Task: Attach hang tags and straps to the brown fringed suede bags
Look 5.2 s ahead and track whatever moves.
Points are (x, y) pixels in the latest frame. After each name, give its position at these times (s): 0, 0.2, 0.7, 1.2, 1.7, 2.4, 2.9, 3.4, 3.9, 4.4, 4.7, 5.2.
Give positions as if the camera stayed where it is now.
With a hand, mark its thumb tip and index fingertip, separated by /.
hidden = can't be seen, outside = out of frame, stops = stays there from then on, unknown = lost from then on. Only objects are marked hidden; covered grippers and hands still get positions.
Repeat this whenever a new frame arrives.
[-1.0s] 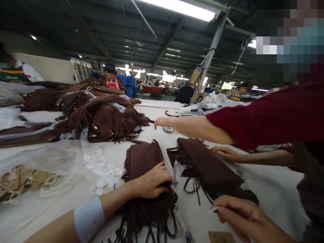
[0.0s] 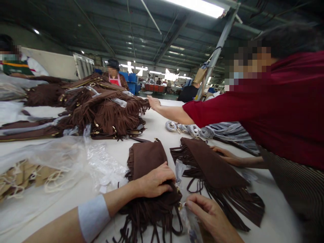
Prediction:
brown fringed suede bag: (150, 171) (150, 172) (150, 173) (150, 173) (150, 174) (149, 172) (150, 173) (150, 173) (151, 173) (150, 173) (150, 173) (151, 180)
kraft hang tag with string: (206, 235) (205, 236) hidden hidden hidden (197, 225) hidden hidden hidden hidden (199, 213) hidden
left hand: (171, 189)/(171, 187) (171, 190)/(171, 187) (172, 192)/(173, 190) (174, 203)/(179, 201) (179, 202)/(177, 205) (180, 194)/(183, 186) (177, 192)/(180, 195) (178, 191)/(179, 195) (177, 197)/(178, 196) (179, 190)/(179, 190) (182, 191)/(177, 190) (185, 208)/(186, 204)
right hand: (185, 201)/(188, 212) (185, 203)/(189, 214) (182, 206)/(182, 217) (182, 201)/(189, 215) (183, 203)/(186, 218) (181, 191)/(183, 203) (181, 195)/(183, 206) (182, 194)/(183, 206) (184, 193)/(186, 205) (193, 210)/(185, 212) (200, 222)/(193, 208) (183, 196)/(182, 197)

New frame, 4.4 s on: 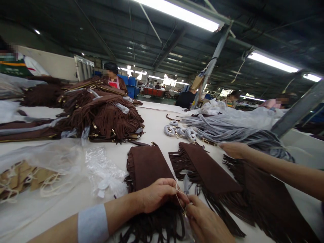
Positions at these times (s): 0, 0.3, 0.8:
brown fringed suede bag: (150, 177) (150, 177) (151, 184)
left hand: (179, 195)/(179, 195) (182, 196)/(176, 195) (185, 213)/(185, 209)
right hand: (192, 215)/(184, 218) (198, 227)/(191, 213) (182, 200)/(181, 202)

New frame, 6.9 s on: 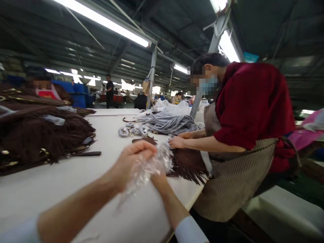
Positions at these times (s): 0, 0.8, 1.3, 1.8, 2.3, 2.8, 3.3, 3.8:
bundle of white plastic tag fasteners: hidden (150, 166) (146, 167) (134, 164) (134, 162) (134, 146) (131, 151) (130, 148)
white zigzag-edged strip: hidden hidden (131, 169) (132, 165) (134, 156) (137, 148) (134, 154) (142, 151)
left hand: (148, 149)/(146, 150) (154, 226)/(164, 211) (96, 195)/(110, 178) (123, 170)/(123, 173) unknown

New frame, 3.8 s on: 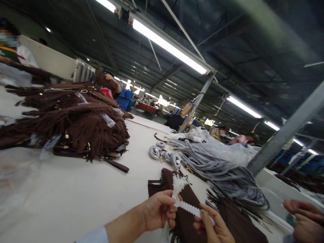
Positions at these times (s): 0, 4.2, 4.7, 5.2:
brown fringed suede bag: (186, 201) (186, 201) (186, 201) (88, 199)
white zigzag-edged strip: (188, 208) hidden (183, 215) (183, 215)
left hand: (176, 206)/(181, 200) outside outside outside
right hand: (199, 210)/(199, 206) outside unknown

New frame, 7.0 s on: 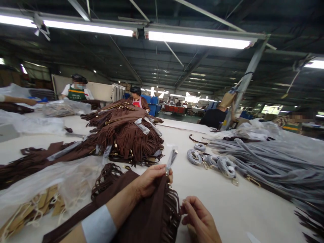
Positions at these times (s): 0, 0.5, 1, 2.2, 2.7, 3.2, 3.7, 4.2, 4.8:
brown fringed suede bag: (142, 209) (137, 213) (139, 211) (143, 214) (139, 212) (135, 211) (141, 213) stops
left hand: (169, 169)/(170, 174) (169, 172)/(171, 177) (179, 177)/(176, 185) (187, 187)/(185, 196) unknown

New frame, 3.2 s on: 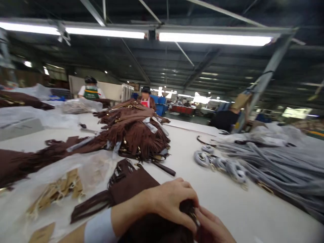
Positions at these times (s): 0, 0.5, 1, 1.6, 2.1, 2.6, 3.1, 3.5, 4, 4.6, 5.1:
brown fringed suede bag: (144, 199) (149, 203) (149, 205) (147, 203) (146, 204) (146, 204) (147, 204) (145, 203) (148, 205) (150, 206) (147, 204)
left hand: (206, 229)/(204, 216) (197, 225)/(197, 209) (195, 221)/(194, 206) (178, 203)/(186, 208) (195, 199)/(190, 213) (191, 198)/(189, 205) (192, 211)/(191, 203) (177, 209)/(187, 197) (178, 204)/(191, 201) (187, 213)/(198, 214) (195, 223)/(193, 216)
right hand: (193, 210)/(186, 208) (194, 207)/(185, 204) (193, 210)/(188, 207) (196, 206)/(198, 208) (196, 206)/(200, 211) (196, 207)/(197, 211) (195, 203)/(196, 212) (197, 206)/(199, 215) (197, 205)/(196, 215) (203, 211)/(204, 221) (201, 212)/(204, 224)

